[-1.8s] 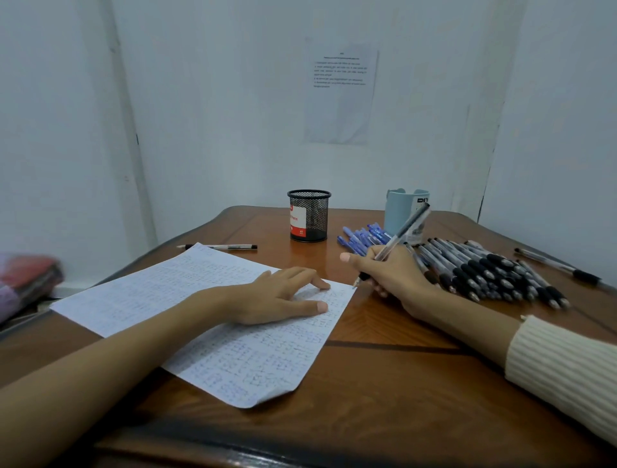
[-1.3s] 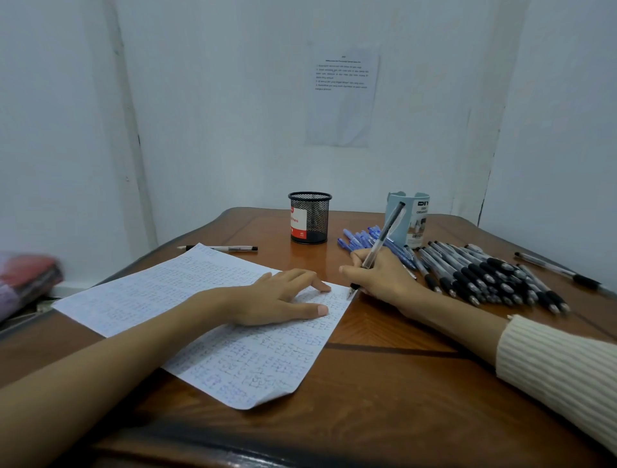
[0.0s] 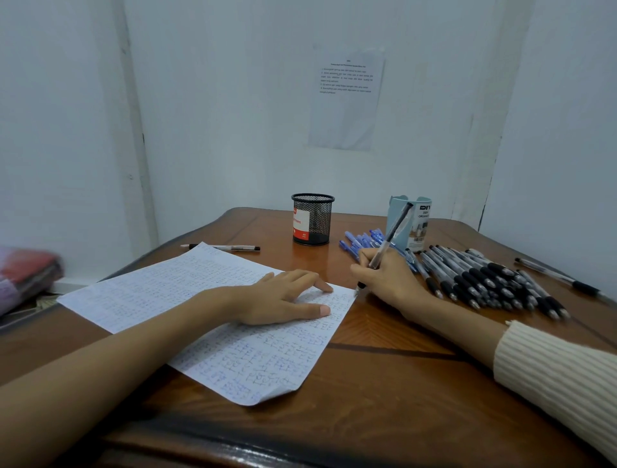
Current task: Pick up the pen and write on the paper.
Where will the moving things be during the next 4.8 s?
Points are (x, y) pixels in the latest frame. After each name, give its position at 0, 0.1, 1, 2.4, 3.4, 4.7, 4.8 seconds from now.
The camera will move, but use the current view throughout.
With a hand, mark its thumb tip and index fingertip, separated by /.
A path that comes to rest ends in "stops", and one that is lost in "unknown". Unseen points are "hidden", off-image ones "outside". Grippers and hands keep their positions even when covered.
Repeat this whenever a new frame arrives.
clear pen with black grip: (384, 247) (384, 248) (378, 266) (389, 268) stops
clear pen with black grip: (222, 247) (222, 247) (222, 247) (222, 247) (235, 238) (368, 211) (366, 223)
handwritten sheet of paper: (222, 319) (222, 319) (222, 319) (222, 319) (222, 319) (225, 307) (228, 306)
left hand: (332, 306)/(337, 291) (332, 307)/(337, 291) (331, 306)/(339, 292) (282, 286)/(279, 266) (202, 282)/(200, 267) (249, 266)/(242, 257) (248, 272)/(242, 261)
right hand: (349, 264)/(366, 277) (347, 263)/(364, 278) (366, 228)/(349, 249) (372, 235)/(370, 226) (260, 232)/(260, 226) (385, 201)/(363, 221) (379, 205)/(357, 218)

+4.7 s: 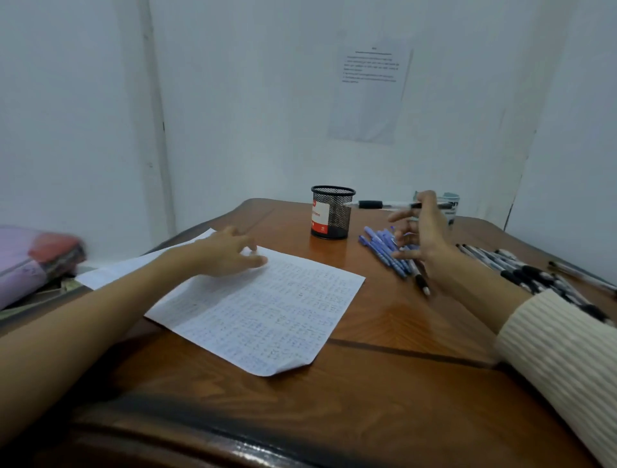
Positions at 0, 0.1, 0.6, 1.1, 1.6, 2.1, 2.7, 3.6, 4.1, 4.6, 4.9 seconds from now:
clear pen with black grip: (397, 205) (395, 217) (387, 229) (325, 226) (314, 83) (292, 215) (281, 216) (284, 216) (286, 216) (318, 218) (362, 246)
handwritten sheet of paper: (241, 297) (244, 297) (321, 332) (335, 330) (355, 302) (310, 324) (303, 324) (303, 324) (303, 324) (303, 323) (320, 327)
left hand: (268, 258)/(261, 248) (266, 264)/(260, 252) (288, 260)/(294, 257) (270, 271)/(265, 250) (272, 269)/(249, 238) (271, 272)/(246, 246) (265, 278)/(248, 247) (265, 278)/(248, 248) (264, 278)/(247, 248) (271, 276)/(286, 260) (274, 273)/(292, 263)
right hand: (413, 195)/(388, 216) (407, 199)/(383, 212) (356, 222)/(355, 225) (289, 227)/(287, 240) (278, 103)/(273, 110) (265, 216)/(266, 229) (259, 233)/(269, 242) (264, 232)/(272, 241) (262, 229)/(272, 240) (310, 209)/(296, 229) (344, 220)/(344, 227)

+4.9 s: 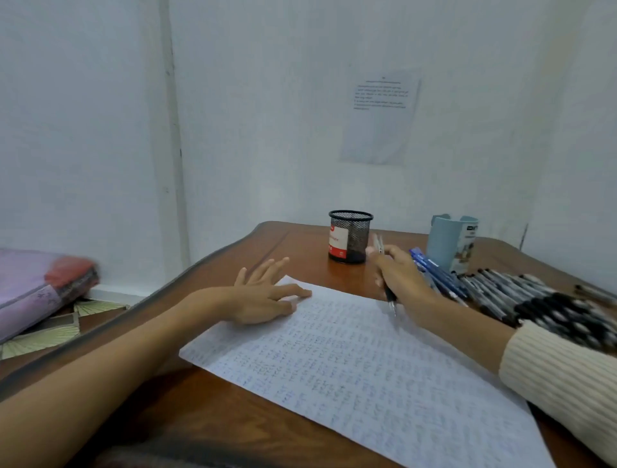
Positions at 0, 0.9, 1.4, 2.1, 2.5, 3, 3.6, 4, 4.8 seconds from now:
clear pen with black grip: (386, 273) (482, 306) (497, 308) stops
clear pen with black grip: (600, 294) (600, 294) (600, 294) (600, 294) (600, 294) outside (563, 288) (580, 304) (565, 295)
handwritten sheet of paper: (347, 357) (341, 358) (344, 353) (341, 342) (341, 342) (341, 342) (337, 363) (311, 358) (337, 370)
left hand: (299, 302)/(315, 290) (425, 328)/(417, 303) (427, 326)/(419, 302) (405, 313)/(396, 288) (443, 306)/(437, 279) (490, 311)/(471, 285) (454, 330)/(456, 328) (439, 318)/(442, 312) (372, 265)/(386, 258)
right hand: (367, 247)/(366, 253) (463, 289)/(459, 296) (470, 262)/(474, 249) (419, 295)/(411, 293) (547, 255)/(530, 252) outside/(615, 303) (560, 284)/(546, 277) (558, 283)/(551, 283) (388, 346)/(362, 319)

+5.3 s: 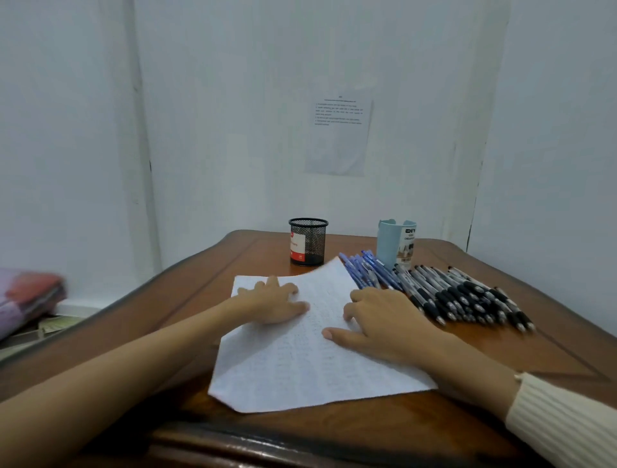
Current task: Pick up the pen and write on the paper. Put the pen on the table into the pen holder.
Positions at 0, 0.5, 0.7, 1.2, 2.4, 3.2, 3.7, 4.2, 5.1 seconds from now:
handwritten sheet of paper: (304, 338) (291, 336) (281, 337) (287, 328) (316, 310) stops
black mesh pen holder: (308, 241) (308, 241) (308, 241) (308, 241) (306, 243) (279, 223) (274, 280) (278, 294) (267, 321)
light blue desk organizer cup: (395, 243) (395, 243) (395, 243) (395, 243) (395, 244) (402, 228) (420, 301) (425, 312) (421, 308)
left hand: (309, 303)/(298, 289) (300, 304)/(296, 287) (294, 308)/(277, 292) (306, 281)/(290, 261) (313, 250)/(299, 236) (290, 229)/(276, 214) (277, 303)/(271, 264) (284, 336)/(279, 282) (420, 219)/(407, 224)
right hand: (322, 324)/(347, 318) (309, 306)/(315, 297) (297, 306)/(295, 290) (312, 296)/(318, 282) (382, 246)/(412, 233) (388, 225)/(422, 206) (406, 305)/(423, 269) (424, 298)/(429, 275) (471, 251)/(490, 256)

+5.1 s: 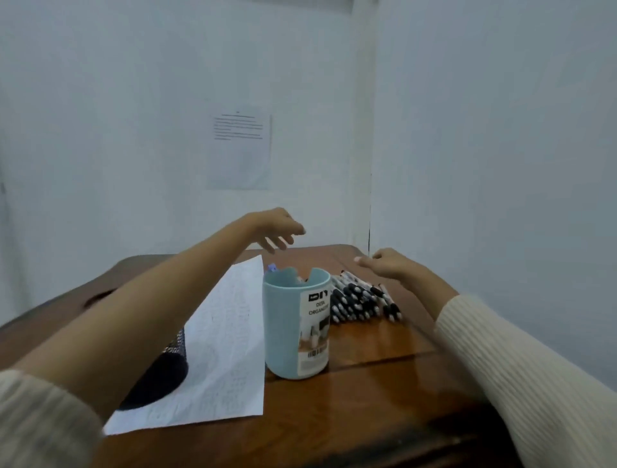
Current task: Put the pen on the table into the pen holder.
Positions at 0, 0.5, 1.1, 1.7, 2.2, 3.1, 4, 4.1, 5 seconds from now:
bunch of black-grip pens: (339, 302) (339, 302) (339, 302) (321, 302) (322, 301) (316, 302) (328, 302) stops
left hand: (303, 231)/(295, 236) (309, 272)/(292, 281) (319, 267)/(298, 269) (316, 288)/(305, 281) (309, 283)/(315, 270) (298, 272)/(286, 280) (334, 284)/(312, 291) (336, 283)/(311, 291) (343, 285)/(315, 276)
right hand: (349, 256)/(370, 257) (357, 259)/(374, 263) (360, 260)/(377, 269) (336, 286)/(359, 275) (339, 288)/(360, 276) (336, 288)/(358, 276) (356, 279)/(367, 269) (356, 282)/(365, 270) (352, 285)/(362, 270)

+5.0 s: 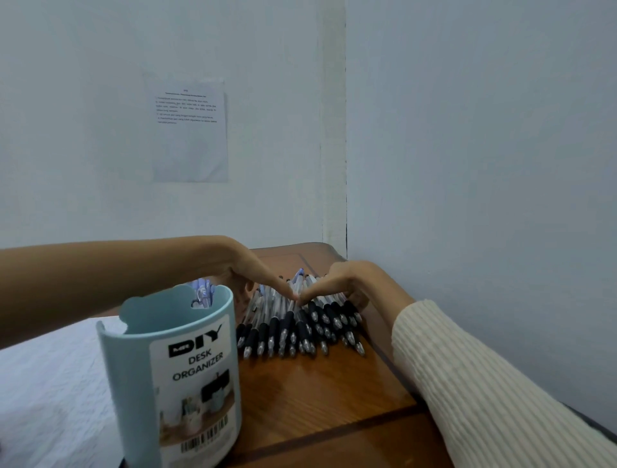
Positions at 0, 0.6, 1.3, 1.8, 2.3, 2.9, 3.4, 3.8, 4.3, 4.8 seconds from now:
bunch of black-grip pens: (270, 320) (274, 319) (271, 314) (267, 304) (255, 297) (231, 236) outside outside outside outside
bunch of black-grip pens: (330, 312) (345, 307) (354, 301) (360, 297) (342, 290) (317, 268) (213, 163) (66, 175) outside outside
left hand: (293, 298)/(263, 285) (303, 300)/(287, 297) (291, 312)/(275, 298) (285, 313)/(267, 294) (268, 315)/(251, 301) (258, 231)/(249, 235) (27, 130)/(4, 128) outside outside outside
right hand: (303, 299)/(321, 276) (313, 299)/(328, 279) (334, 305)/(346, 290) (335, 299)/(350, 287) (313, 285)/(316, 287) (289, 254)/(293, 254) (192, 147)/(195, 148) (4, 157)/(49, 158) outside outside

